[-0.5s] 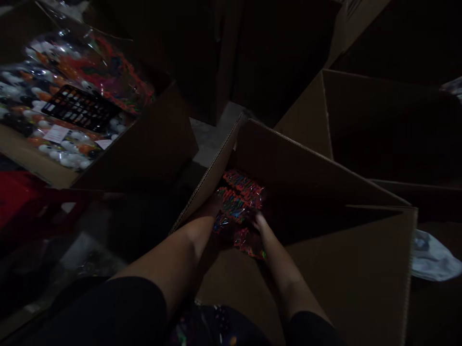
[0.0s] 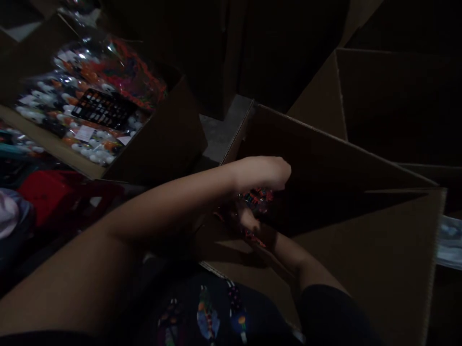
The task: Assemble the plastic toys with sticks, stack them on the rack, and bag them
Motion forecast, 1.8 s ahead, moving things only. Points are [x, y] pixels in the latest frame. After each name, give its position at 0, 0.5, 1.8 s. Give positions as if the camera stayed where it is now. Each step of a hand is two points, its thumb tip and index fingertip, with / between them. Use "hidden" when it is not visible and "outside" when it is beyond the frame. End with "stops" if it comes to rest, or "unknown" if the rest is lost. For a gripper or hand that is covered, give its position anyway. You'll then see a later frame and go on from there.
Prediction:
left hand: [279, 177]/[275, 175] [127, 219]/[133, 210] unknown

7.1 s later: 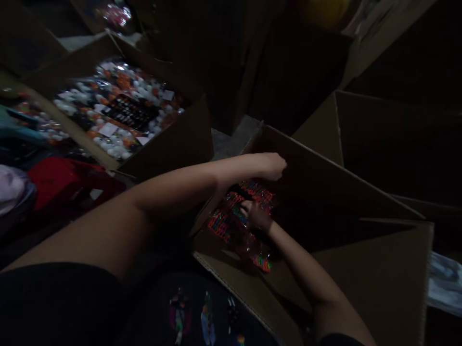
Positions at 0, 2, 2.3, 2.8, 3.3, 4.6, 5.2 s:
left hand: [280, 173]/[282, 168] outside outside unknown
right hand: [241, 209]/[239, 209] [34, 318]/[28, 319] outside outside outside outside outside

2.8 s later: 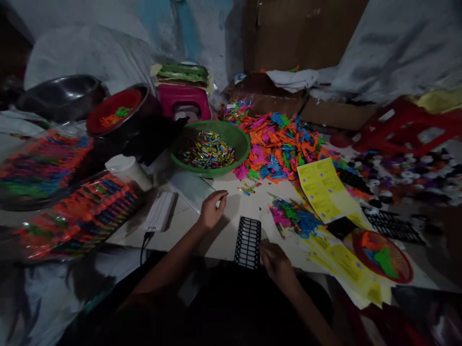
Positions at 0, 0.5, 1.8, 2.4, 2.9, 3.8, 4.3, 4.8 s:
black plastic rack: [248, 242] [252, 232] stops
bunch of small colorful sticks: hidden hidden [243, 206] [237, 201] [225, 196] [260, 223] [234, 209] [230, 207]
pink plastic toy: hidden hidden [248, 183] [248, 183] [253, 182] [283, 219] [286, 213] [286, 213]
green plastic toy: hidden hidden [253, 174] [253, 174] [253, 174] [253, 174] [253, 174] [247, 190]
left hand: [224, 198]/[228, 194] [249, 195]/[251, 190] [244, 208]/[244, 205] [247, 206]/[246, 206] [236, 196]/[232, 196] [273, 230]/[271, 229] [241, 207]/[238, 205] unknown
right hand: [263, 252]/[256, 248] [257, 193]/[254, 188] [269, 209]/[267, 207] [243, 207]/[242, 198] [249, 185]/[258, 177] [275, 221]/[273, 228] [271, 188]/[272, 183] [253, 202]/[252, 202]

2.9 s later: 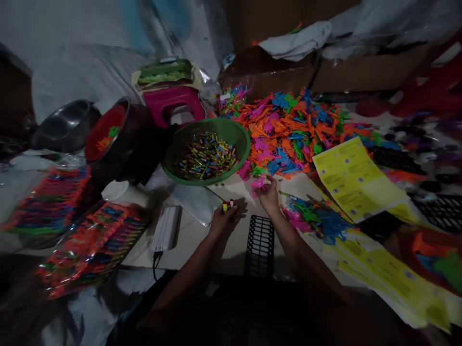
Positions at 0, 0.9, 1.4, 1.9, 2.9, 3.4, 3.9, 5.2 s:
bunch of small colorful sticks: [227, 206] [268, 238] [240, 218] [235, 217] [226, 214] [228, 226] [224, 223] [262, 242]
pink plastic toy: [258, 184] [297, 232] [302, 220] stops
green plastic toy: [258, 171] [258, 171] [258, 171] [254, 192] [241, 247] [241, 247] [247, 191] [285, 230]
blue plastic toy: hidden hidden hidden [274, 191] [287, 225] stops
left hand: [240, 206]/[236, 204] [284, 249]/[284, 243] [248, 215]/[245, 212] unknown
right hand: [254, 187]/[265, 176] [287, 235]/[286, 242] [281, 188]/[282, 182] [262, 205]/[262, 205] [289, 240]/[281, 232] [246, 238]/[248, 234] [244, 200]/[252, 189] [279, 236]/[278, 249]

